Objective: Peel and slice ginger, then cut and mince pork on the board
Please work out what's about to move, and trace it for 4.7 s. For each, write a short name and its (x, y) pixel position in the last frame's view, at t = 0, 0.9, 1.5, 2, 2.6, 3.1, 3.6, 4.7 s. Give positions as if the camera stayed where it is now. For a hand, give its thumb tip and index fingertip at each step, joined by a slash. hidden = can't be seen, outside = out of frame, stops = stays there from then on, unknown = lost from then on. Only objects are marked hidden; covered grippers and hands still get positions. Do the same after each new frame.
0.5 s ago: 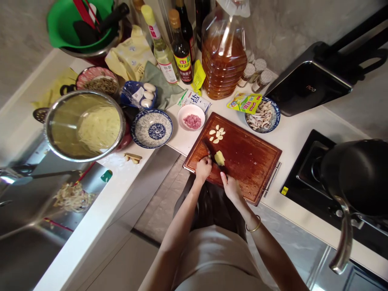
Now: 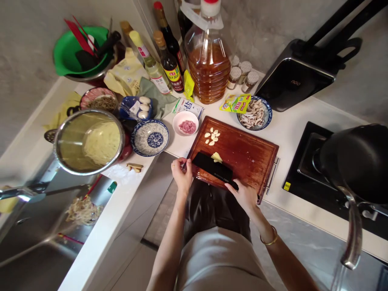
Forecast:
black cleaver: (215, 169) (244, 182) (252, 175) (251, 157) stops
yellow ginger slices: (216, 157) (217, 162) (221, 155) (227, 130) stops
left hand: (190, 161)/(187, 160) (210, 162)/(221, 154) (216, 154)/(222, 153) (232, 136)/(234, 134) outside outside outside outside
right hand: (228, 185)/(234, 182) (255, 202)/(257, 198) (258, 195)/(258, 194) (254, 177)/(256, 173) outside outside outside outside

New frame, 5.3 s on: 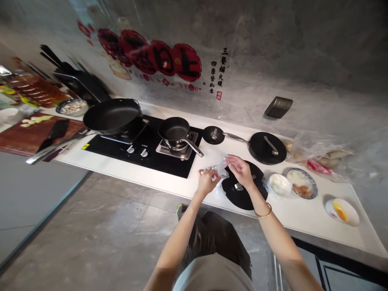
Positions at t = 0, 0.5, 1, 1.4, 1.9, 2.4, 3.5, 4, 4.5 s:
clear plastic bag: (218, 171) (208, 172) (207, 175) (211, 173) (207, 177) (209, 176) (207, 187) (180, 181) (103, 186)
raw pork piece with pale fat: hidden hidden hidden hidden hidden (215, 174) (243, 175) (216, 192) (163, 182)
left hand: (218, 177)/(217, 175) (190, 169)/(193, 170) (204, 178)/(208, 183) (205, 177)/(208, 179) (202, 181)/(198, 180) (204, 162)/(207, 168) (219, 187)/(218, 181) (182, 170)/(181, 170) (139, 194)/(136, 187)
right hand: (231, 164)/(229, 157) (224, 167)/(220, 166) (216, 173)/(214, 177) (209, 174)/(210, 178) (212, 177)/(210, 173) (213, 183)/(210, 171) (243, 173)/(241, 169) (214, 191)/(215, 184) (159, 180)/(158, 181)

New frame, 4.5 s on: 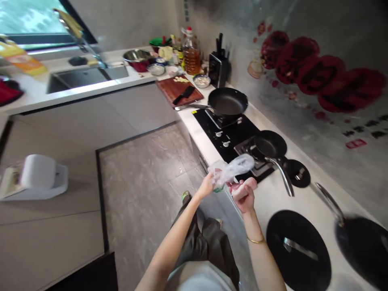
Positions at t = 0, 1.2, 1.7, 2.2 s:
clear plastic bag: (229, 171) outside outside outside
raw pork piece with pale fat: (244, 189) outside outside outside
left hand: (219, 181)/(220, 174) outside outside/(4, 172) outside/(1, 179)
right hand: (243, 186)/(238, 184) outside outside outside

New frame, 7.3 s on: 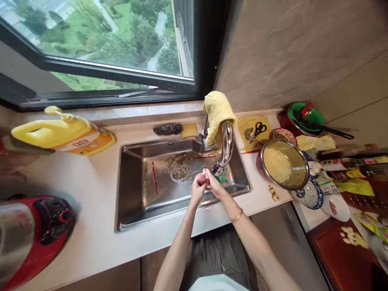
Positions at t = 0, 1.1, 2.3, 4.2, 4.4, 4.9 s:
raw pork piece with pale fat: (205, 177) hidden (354, 274) (377, 289) stops
lean pink pork chunk: hidden hidden hidden (359, 275) (356, 274) (351, 268)
right hand: (208, 169)/(203, 169) (277, 225)/(281, 215) outside outside outside outside

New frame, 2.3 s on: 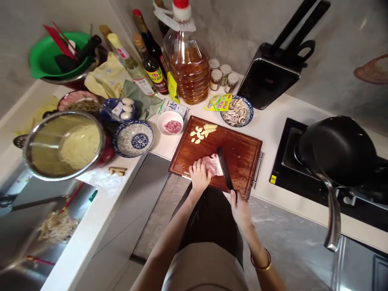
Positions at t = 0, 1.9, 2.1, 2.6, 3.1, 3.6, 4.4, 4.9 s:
black cleaver: (224, 167) (234, 165) (221, 168) (214, 157) (244, 171) (254, 173) (255, 164) (258, 163)
raw pork piece with pale fat: (212, 165) (223, 162) (223, 162) (223, 162) (224, 162) (224, 163) (234, 162) (227, 159)
left hand: (211, 170)/(207, 160) (214, 171)/(206, 158) (214, 173)/(209, 160) (212, 170)/(210, 161) (218, 166)/(221, 155) (222, 157)/(227, 157) (231, 168)/(230, 165) (233, 166)/(232, 168)
right hand: (234, 192)/(231, 192) (238, 185)/(232, 189) (228, 189)/(226, 191) (218, 178)/(220, 180) (245, 192)/(238, 197) (252, 194)/(243, 199) (258, 187)/(251, 191) (260, 188)/(252, 190)

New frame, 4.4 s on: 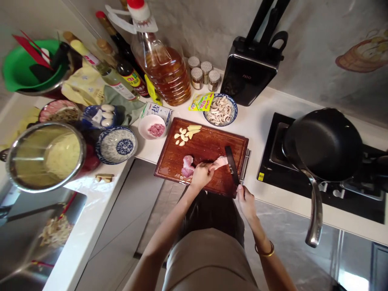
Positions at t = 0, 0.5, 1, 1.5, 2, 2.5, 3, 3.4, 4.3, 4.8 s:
black cleaver: (232, 166) (234, 165) (226, 171) (225, 171) (227, 171) (226, 170) (225, 170) (222, 166) (223, 160) (226, 166)
raw pork piece with pale fat: (219, 162) (211, 160) (212, 160) (211, 158) stops
right hand: (240, 187)/(236, 191) (241, 188)/(236, 190) (233, 195)/(230, 196) (234, 195)/(231, 198) (236, 194)/(233, 196) (235, 194)/(232, 196) (234, 193)/(231, 196) (231, 189)/(229, 191) (227, 183)/(224, 186) (228, 189)/(223, 191)

